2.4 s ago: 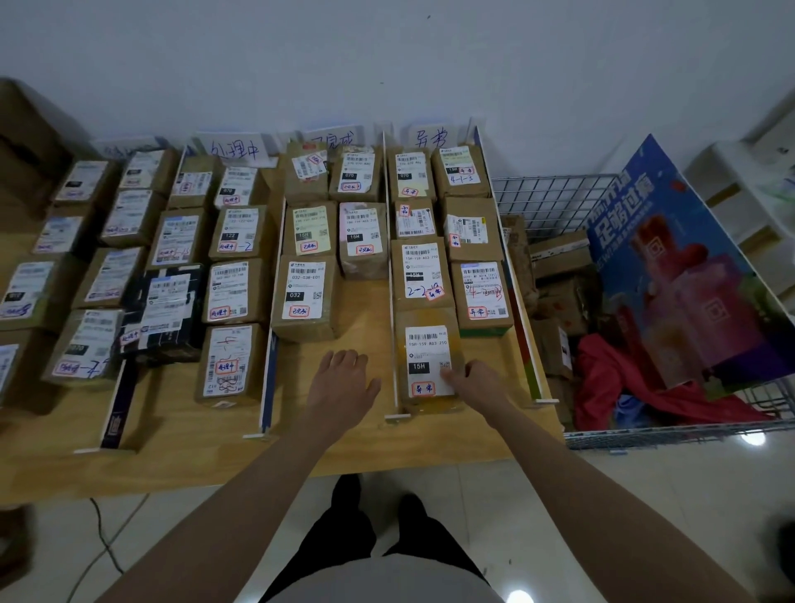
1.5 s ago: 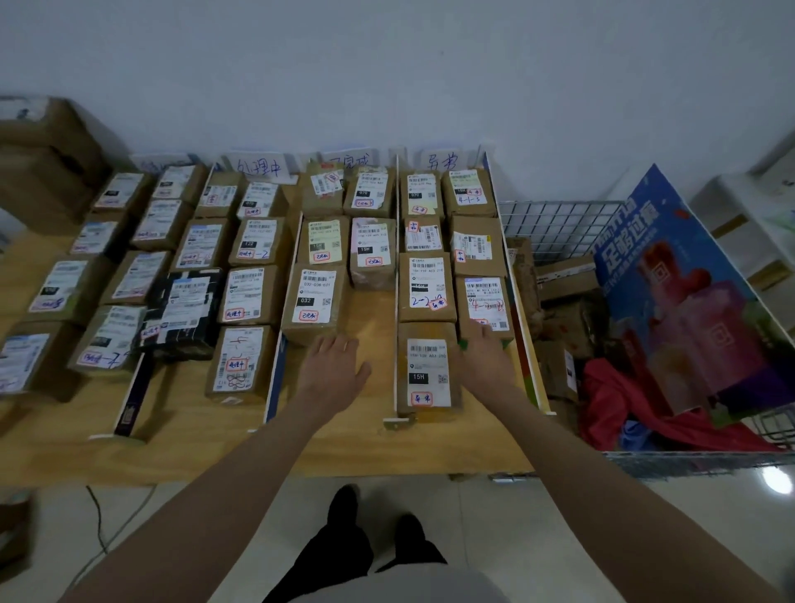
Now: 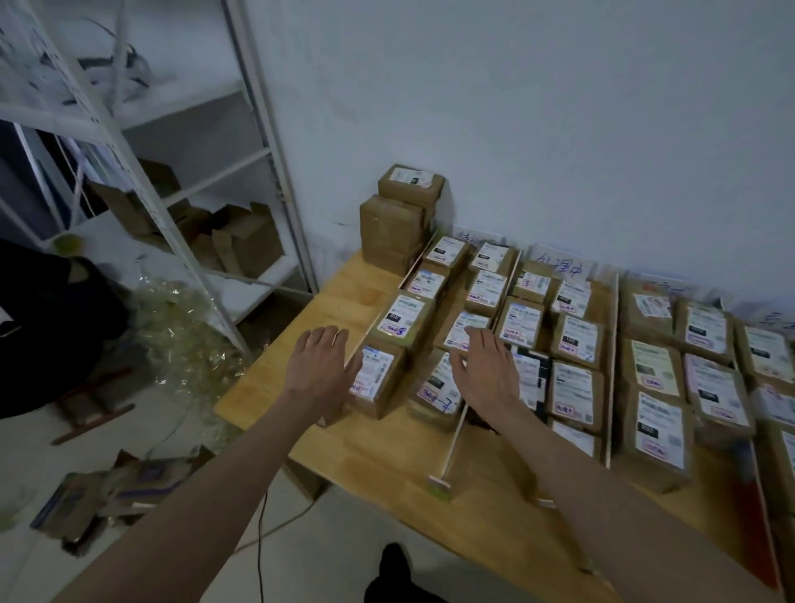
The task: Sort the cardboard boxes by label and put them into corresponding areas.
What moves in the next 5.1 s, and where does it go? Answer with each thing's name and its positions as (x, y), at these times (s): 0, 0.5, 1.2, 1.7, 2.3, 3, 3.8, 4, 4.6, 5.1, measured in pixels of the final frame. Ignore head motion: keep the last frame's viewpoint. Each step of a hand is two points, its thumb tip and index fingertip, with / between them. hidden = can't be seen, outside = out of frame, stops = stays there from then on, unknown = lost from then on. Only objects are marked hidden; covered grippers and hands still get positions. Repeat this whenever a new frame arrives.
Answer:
tall cardboard box with white label marked -5: (393, 224) (393, 224) (393, 224) (397, 234) (386, 237) (381, 263) (402, 277) (432, 284) (535, 354) (696, 488)
left hand: (360, 348)/(345, 327) (342, 274)/(330, 263) (361, 198)/(353, 195) (374, 205)/(365, 211) (357, 191)/(351, 211) (352, 217)/(347, 224) (382, 213)/(384, 217) (398, 213)/(401, 224) (477, 314)/(474, 305) (599, 432)/(589, 408)
right hand: (456, 347)/(468, 331) (419, 275)/(432, 268) (410, 211)/(426, 213) (407, 216)/(412, 224) (392, 242)/(398, 230) (394, 239)/(405, 242) (393, 254)/(395, 263) (417, 265)/(418, 276) (530, 346)/(536, 366) (732, 520)/(727, 534)

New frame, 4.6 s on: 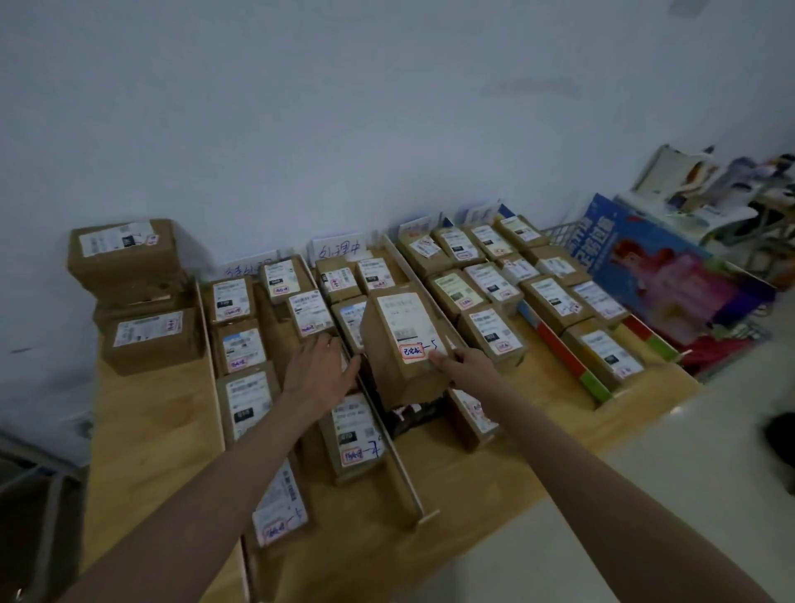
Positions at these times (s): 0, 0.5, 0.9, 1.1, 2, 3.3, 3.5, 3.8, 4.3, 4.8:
tall cardboard box with white label marked -5: (405, 344) (558, 356) (570, 334) (553, 330) (520, 326) (523, 318) stops
left hand: (358, 354)/(340, 345) (509, 373)/(483, 360) (530, 343)/(508, 336) (524, 335)/(503, 332) (518, 343)/(497, 332) (291, 439)/(243, 426) (220, 466)/(169, 447) (145, 450)/(101, 433) (74, 373)/(45, 368) (84, 263)/(59, 264)
right hand: (430, 351)/(436, 360) (602, 367)/(598, 375) (605, 335)/(604, 344) (584, 324)/(586, 334) (552, 320)/(559, 315) (377, 372)/(367, 343) (330, 396)/(326, 366) (278, 381)/(285, 351) (197, 324)/(211, 304) (163, 239)/(181, 234)

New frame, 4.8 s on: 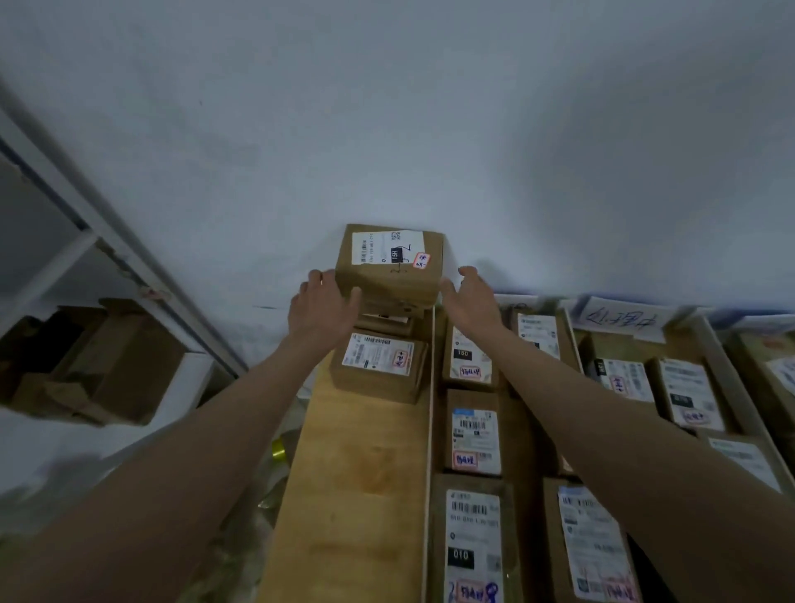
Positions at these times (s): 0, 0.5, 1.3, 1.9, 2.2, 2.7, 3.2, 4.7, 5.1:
wide cardboard box with white label marked 3-2: (390, 262) (395, 264) (421, 374) (484, 499) outside outside hidden outside outside
left hand: (356, 285)/(332, 272) (365, 257)/(346, 257) (405, 375)/(399, 373) (392, 529)/(382, 510) outside outside unknown
right hand: (443, 276)/(460, 268) (431, 267)/(432, 277) (477, 394)/(477, 392) (550, 569)/(535, 546) outside unknown

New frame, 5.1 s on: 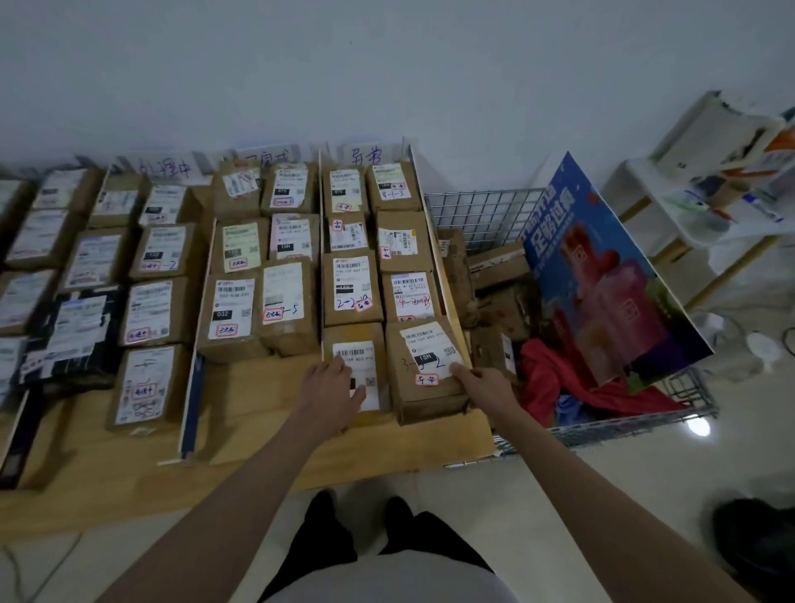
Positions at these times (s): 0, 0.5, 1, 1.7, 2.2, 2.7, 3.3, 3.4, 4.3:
left hand: (363, 382)/(348, 372) (364, 383)/(349, 371) (363, 380)/(349, 371) (85, 356)/(61, 339) outside outside outside outside outside
right hand: (453, 365)/(455, 388) (448, 373)/(456, 376) (446, 378)/(454, 371) (208, 312)/(213, 278) outside outside outside outside outside

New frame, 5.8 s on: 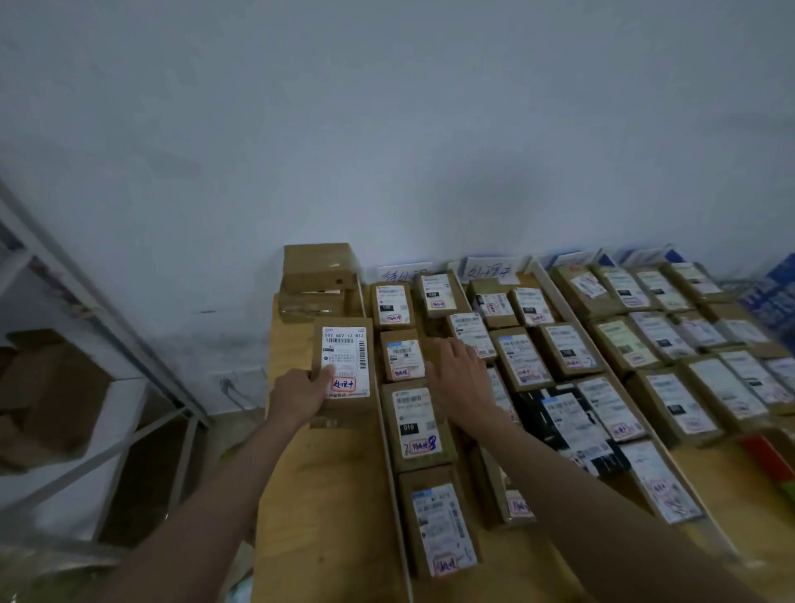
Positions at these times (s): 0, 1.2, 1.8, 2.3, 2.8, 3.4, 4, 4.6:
small cardboard box with red-bordered white label: (344, 369) (637, 512) (638, 539) (618, 513) (614, 522) (614, 509) stops
left hand: (332, 363)/(322, 391) (639, 516)/(638, 545) (640, 537)/(632, 568) (630, 517)/(608, 543) (611, 525)/(600, 531) (655, 562)/(611, 511) (606, 530)/(566, 496) (426, 537)/(384, 505)
right hand: (429, 359)/(436, 341) (728, 499)/(723, 469) (711, 497)/(703, 467) (723, 496)/(707, 467) (729, 492)/(715, 467) (762, 497)/(746, 472) (701, 467)/(678, 430) (541, 475)/(529, 440)

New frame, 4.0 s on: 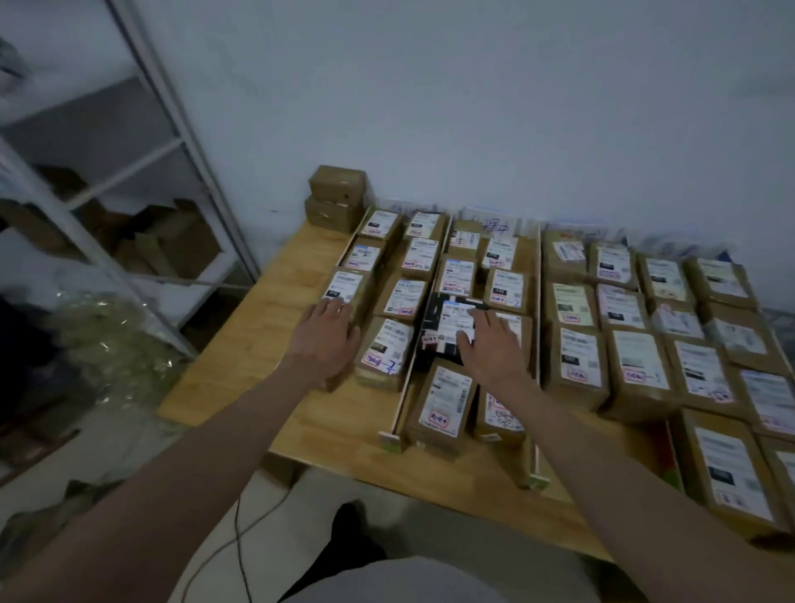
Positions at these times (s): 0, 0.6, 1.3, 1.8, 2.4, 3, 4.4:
brown cardboard box with 15H label: (338, 184) (338, 184) (338, 184) (338, 184) (339, 182) (305, 199) (266, 207)
left hand: (354, 326)/(349, 306) (256, 293)/(250, 277) (243, 247)/(243, 236) (299, 184)/(295, 179) (322, 178)/(314, 188) (288, 200)/(282, 190) (251, 212)/(255, 234)
right hand: (462, 328)/(472, 309) (348, 297)/(361, 282) (306, 256)/(320, 243) (346, 191)/(355, 190) (353, 180)/(355, 194) (333, 188)/(333, 208) (263, 206)/(286, 225)

